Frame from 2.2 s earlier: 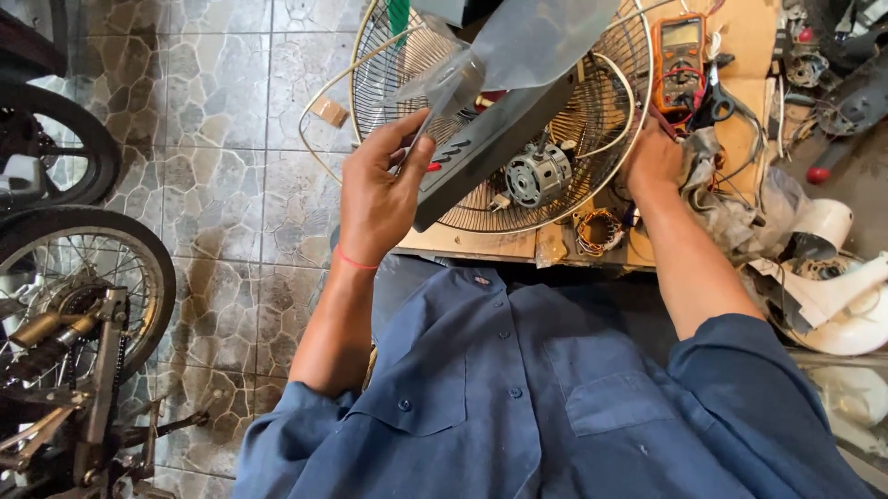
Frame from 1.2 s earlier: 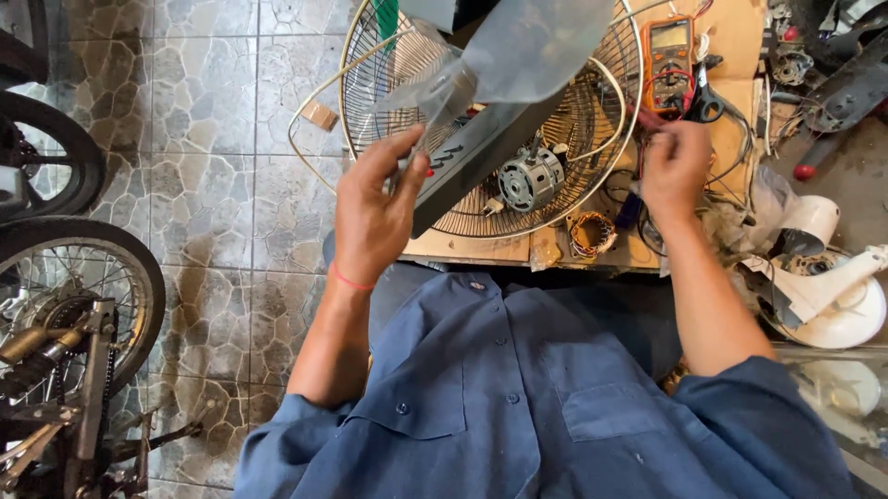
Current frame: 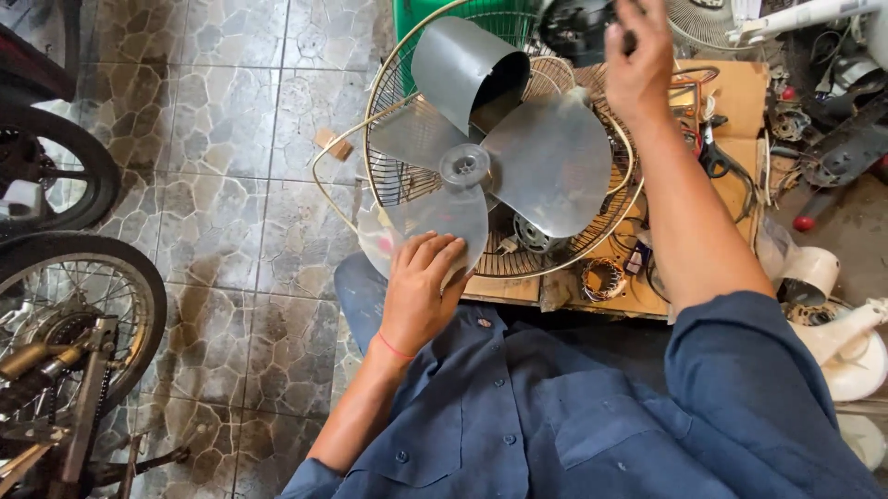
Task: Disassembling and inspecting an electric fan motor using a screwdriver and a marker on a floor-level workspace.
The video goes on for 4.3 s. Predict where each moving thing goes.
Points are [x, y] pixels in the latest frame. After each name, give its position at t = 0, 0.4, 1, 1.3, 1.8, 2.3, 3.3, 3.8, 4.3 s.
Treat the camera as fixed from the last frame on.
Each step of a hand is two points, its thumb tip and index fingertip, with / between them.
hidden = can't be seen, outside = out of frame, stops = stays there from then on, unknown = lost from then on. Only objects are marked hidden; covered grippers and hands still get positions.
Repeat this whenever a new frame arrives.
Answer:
translucent grey three-blade fan propeller: [465, 165] [481, 156] stops
round grey plastic motor housing plate: [580, 25] [620, 74] [545, 156] [553, 160] [542, 167] [536, 170] [537, 153] stops
small white-handled brush: [627, 40] [663, 135] [632, 243] [679, 208] [660, 187] [627, 160] [622, 191] [576, 212] [636, 194]
left hand: [468, 273]/[463, 240] [552, 243]/[503, 169] [455, 150]/[515, 133] [468, 157]/[524, 138] [457, 146]/[516, 146] [475, 154]/[521, 148] [480, 166]/[502, 136] [492, 164]/[506, 136] [499, 185]/[505, 145]
right hand: [614, 29]/outside [689, 54]/[680, 31] [641, 198]/[665, 136] [676, 210]/[749, 156] [652, 191]/[645, 162] [622, 162]/[621, 157] [626, 195]/[623, 188] [571, 218]/[575, 211] [632, 196]/[632, 192]

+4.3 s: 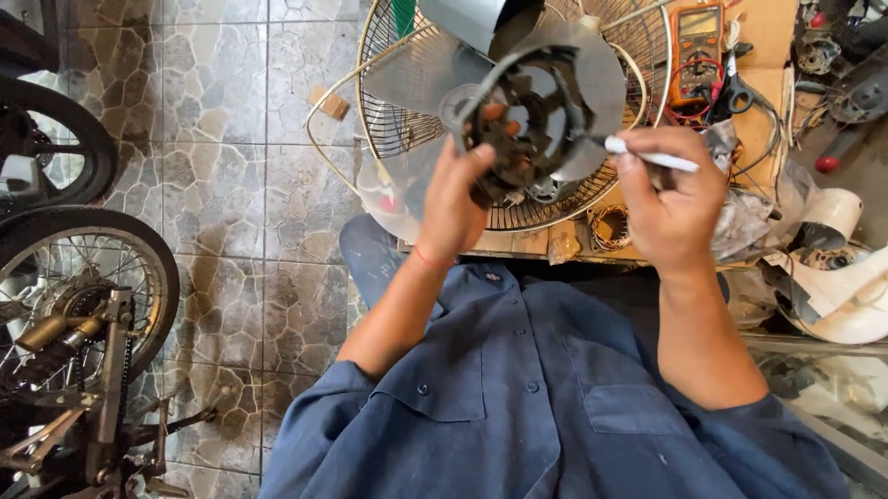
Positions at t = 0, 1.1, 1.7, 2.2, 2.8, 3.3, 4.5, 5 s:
round grey plastic motor housing plate: [522, 118] [555, 143] [553, 153] [562, 168] [572, 151] [550, 115] [557, 132] [550, 136]
small white-handled brush: [633, 151] [618, 174] [601, 186] [592, 174] [575, 215] [614, 186] [643, 155] [649, 148]
left hand: [484, 153]/[489, 107] [512, 177]/[522, 136] [509, 177]/[518, 141] [518, 182]/[538, 150] [511, 157]/[543, 133] [529, 164]/[524, 119] [518, 177]/[525, 142] [514, 171]/[524, 135]
right hand: [628, 154]/[627, 150] [621, 174]/[618, 165] [593, 191]/[592, 185] [587, 182]/[578, 181] [572, 216]/[571, 210] [610, 185]/[606, 179] [649, 159]/[631, 160] [640, 155]/[643, 139]

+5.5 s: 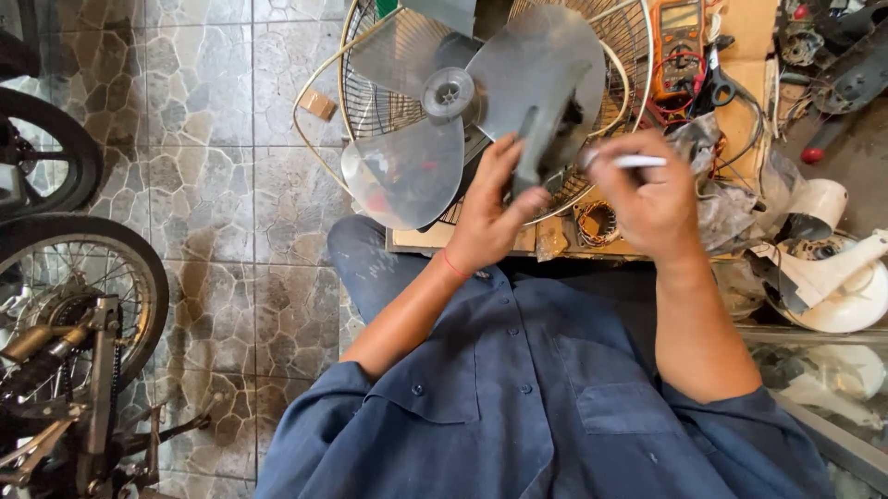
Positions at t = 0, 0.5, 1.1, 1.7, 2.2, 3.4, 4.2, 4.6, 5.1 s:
round grey plastic motor housing plate: [549, 132] [582, 121] [591, 132] [588, 149] [567, 150] [563, 161] [566, 185] [552, 176] [547, 154]
small white-handled brush: [622, 162] [661, 139] [672, 148] [701, 144] [697, 151] [719, 156] [730, 181] [673, 202] [695, 198]
left hand: [552, 195]/[539, 138] [559, 184]/[594, 163] [565, 189]/[548, 150] [547, 217]/[507, 126] [530, 182]/[527, 146] [504, 171]/[517, 145] [511, 171]/[529, 164] [483, 154]/[527, 142] [474, 139]/[530, 136]
right hand: [601, 165]/[600, 159] [629, 148]/[623, 131] [646, 142]/[645, 113] [666, 143]/[675, 107] [704, 156]/[695, 144] [756, 165]/[734, 147] [693, 170]/[692, 157] [613, 223]/[624, 187] [714, 190]/[663, 177]

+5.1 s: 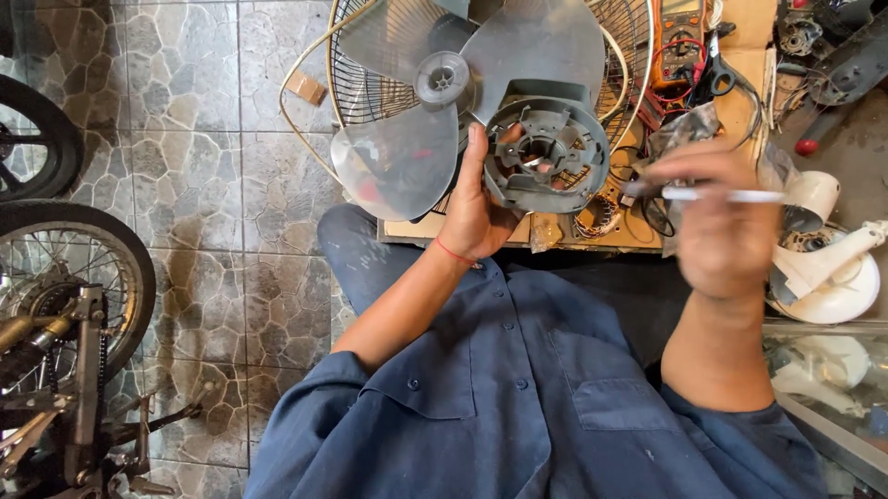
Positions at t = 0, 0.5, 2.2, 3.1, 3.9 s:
round grey plastic motor housing plate: [544, 147] [540, 152] [532, 133] [529, 117] [514, 128]
small white-handled brush: [697, 194] [671, 174] hidden hidden hidden
dark-handled cutting pliers: hidden hidden hidden [687, 152] [570, 179]
left hand: [469, 131]/[527, 128] [464, 134]/[525, 134] [489, 148]/[501, 111] [457, 108]/[509, 82] [455, 108]/[504, 97]
right hand: [716, 185]/[664, 172] [684, 168]/[667, 162] [641, 124]/[642, 123] [721, 178]/[711, 177] [590, 202]/[585, 187]

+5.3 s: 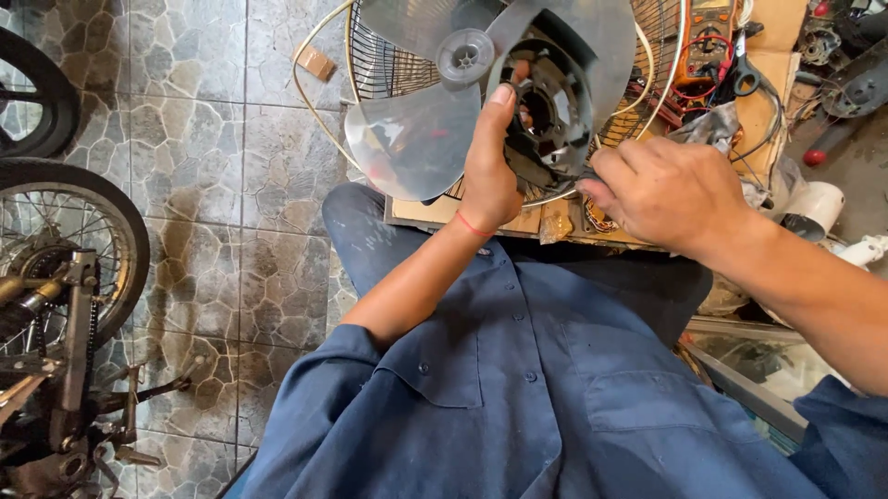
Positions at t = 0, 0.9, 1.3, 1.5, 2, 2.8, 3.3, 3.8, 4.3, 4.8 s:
round grey plastic motor housing plate: [545, 108] [554, 114] [545, 102] [542, 96] [556, 110] [561, 113] stops
dark-handled cutting pliers: [583, 177] [592, 181] [590, 173] [588, 167] [596, 173] [606, 171] [617, 167] [616, 170] [607, 182] [608, 175]
left hand: [503, 108]/[529, 79] [498, 104]/[541, 81] [514, 124]/[530, 105] [507, 122]/[514, 73] [501, 109]/[541, 69] [502, 106]/[546, 73] [510, 110]/[552, 71] [504, 113]/[545, 72] stops
right hand: [588, 173]/[611, 162] [592, 183]/[629, 184] [595, 177]/[631, 184] [593, 172]/[626, 178] [607, 173]/[629, 168] [638, 173]/[634, 159] [646, 174]/[641, 152] [651, 175]/[645, 161] [596, 185]/[639, 170] [634, 175]/[636, 168]

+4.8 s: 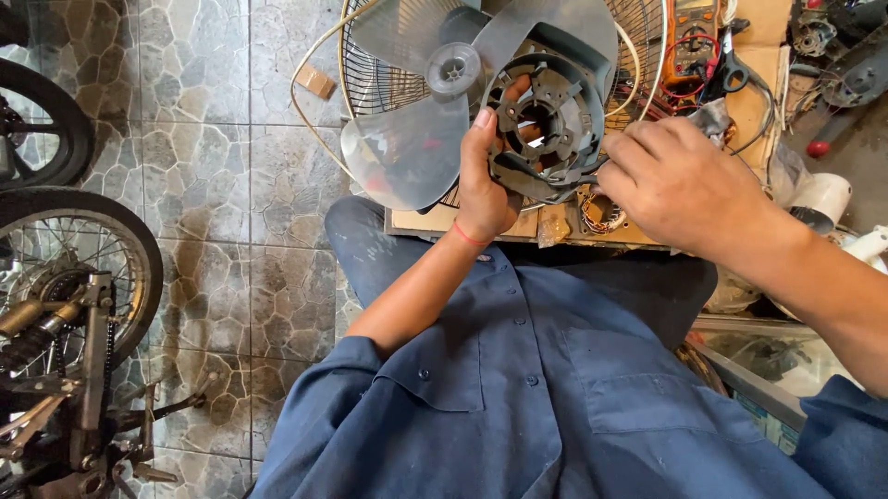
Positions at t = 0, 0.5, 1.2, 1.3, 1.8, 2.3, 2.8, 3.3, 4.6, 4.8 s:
round grey plastic motor housing plate: [542, 116] [537, 111] [517, 102] [521, 106] [535, 108] [533, 109] [530, 105] [537, 115] stops
left hand: [483, 116]/[527, 81] [481, 118]/[518, 73] [474, 129]/[506, 109] [467, 124]/[497, 90] [484, 126]/[514, 78] [478, 125]/[509, 80] [490, 141]/[500, 114] [479, 127]/[514, 84] stops
right hand: [616, 173]/[618, 166] [575, 190]/[608, 161] [577, 170]/[612, 142] [589, 169]/[625, 154] [622, 162]/[623, 149] [581, 182]/[617, 173] [622, 163]/[624, 159] [579, 182]/[622, 178] [612, 171]/[625, 169] [577, 189]/[620, 183]

